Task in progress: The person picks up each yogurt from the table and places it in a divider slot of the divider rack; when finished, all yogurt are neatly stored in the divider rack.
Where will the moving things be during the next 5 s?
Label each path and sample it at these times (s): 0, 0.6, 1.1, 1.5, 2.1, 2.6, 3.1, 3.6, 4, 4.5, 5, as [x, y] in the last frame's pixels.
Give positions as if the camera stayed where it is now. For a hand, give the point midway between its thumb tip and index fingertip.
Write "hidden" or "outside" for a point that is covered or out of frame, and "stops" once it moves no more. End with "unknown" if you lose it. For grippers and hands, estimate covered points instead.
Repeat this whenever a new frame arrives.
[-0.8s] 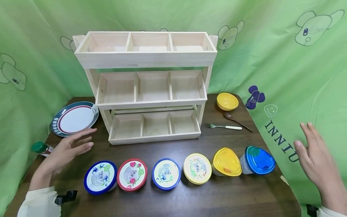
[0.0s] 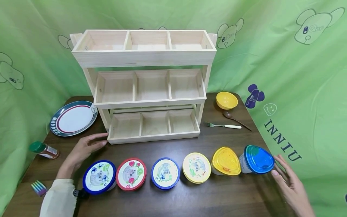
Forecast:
yogurt cup with blue triangular lid: [258, 159] [256, 159] [258, 157] [273, 152] [282, 135] [240, 129] [221, 94] [199, 81] [193, 83] stops
right hand: [278, 164] [269, 165] [270, 166] [285, 163] [294, 149] [255, 139] [234, 103] [209, 89] [201, 89] [210, 82] [243, 87]

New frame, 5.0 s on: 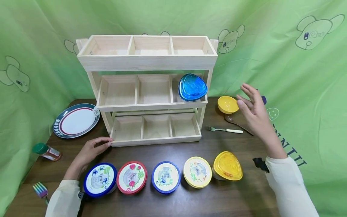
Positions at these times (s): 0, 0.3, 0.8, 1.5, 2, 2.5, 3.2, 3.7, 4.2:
yogurt cup with yellow triangular lid: [228, 166] [228, 166] [228, 166] [228, 166] [226, 166] [230, 163] [244, 137] [214, 130] [180, 119]
right hand: [244, 91] [261, 110] [270, 133] [245, 167] [236, 172] [242, 170] [257, 147] [229, 139] [193, 124]

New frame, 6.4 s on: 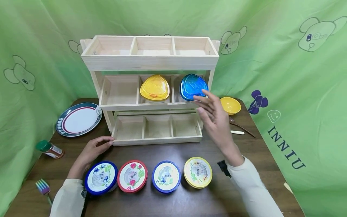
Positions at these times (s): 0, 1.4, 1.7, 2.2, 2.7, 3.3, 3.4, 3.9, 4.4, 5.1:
round yogurt cup with yellow rim: [198, 172] [198, 172] [197, 172] [198, 171] [212, 156] [219, 135] [217, 132] [183, 137] [141, 135] [113, 101]
right hand: [202, 100] [215, 170] [206, 175] [206, 174] [221, 159] [229, 137] [228, 135] [194, 140] [151, 136] [123, 103]

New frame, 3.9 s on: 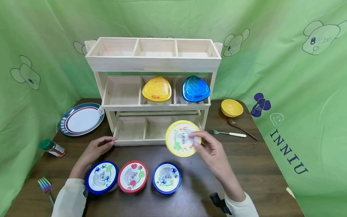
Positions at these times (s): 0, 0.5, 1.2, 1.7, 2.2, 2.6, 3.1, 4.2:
round yogurt cup with yellow rim: [183, 138] [142, 136] [114, 101] [114, 90] [118, 90] stops
right hand: [194, 142] [152, 137] [124, 103] [119, 93] [121, 96] [119, 103] [156, 104] [234, 130]

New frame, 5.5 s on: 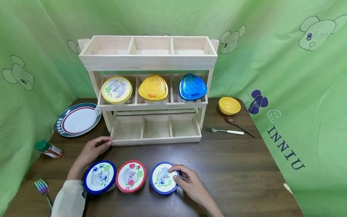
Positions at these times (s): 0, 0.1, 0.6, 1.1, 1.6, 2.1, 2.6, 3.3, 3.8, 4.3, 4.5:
round yogurt cup with blue rim: [165, 178] [165, 179] [194, 176] [220, 153] [212, 133] [193, 122] [184, 124] stops
right hand: [172, 176] [173, 177] [203, 173] [231, 153] [224, 133] [203, 121] [195, 123] [208, 126] [170, 140] [140, 164] [136, 171]

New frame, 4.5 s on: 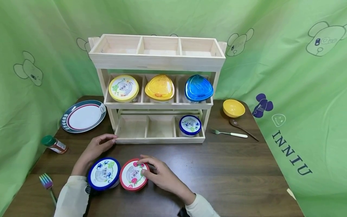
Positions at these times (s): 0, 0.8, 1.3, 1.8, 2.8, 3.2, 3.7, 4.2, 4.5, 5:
round yogurt cup with red rim: [134, 175] [166, 166] [183, 162] [167, 141] [159, 126] stops
round yogurt cup with blue rim: [104, 174] [104, 174] [104, 174] [104, 174] [104, 174] [104, 174] [104, 174] [104, 173] [105, 173] [122, 155]
right hand: [139, 170] [171, 164] [189, 159] [175, 138] [166, 124] [166, 128] [133, 148] [109, 173] [109, 174] [128, 155]

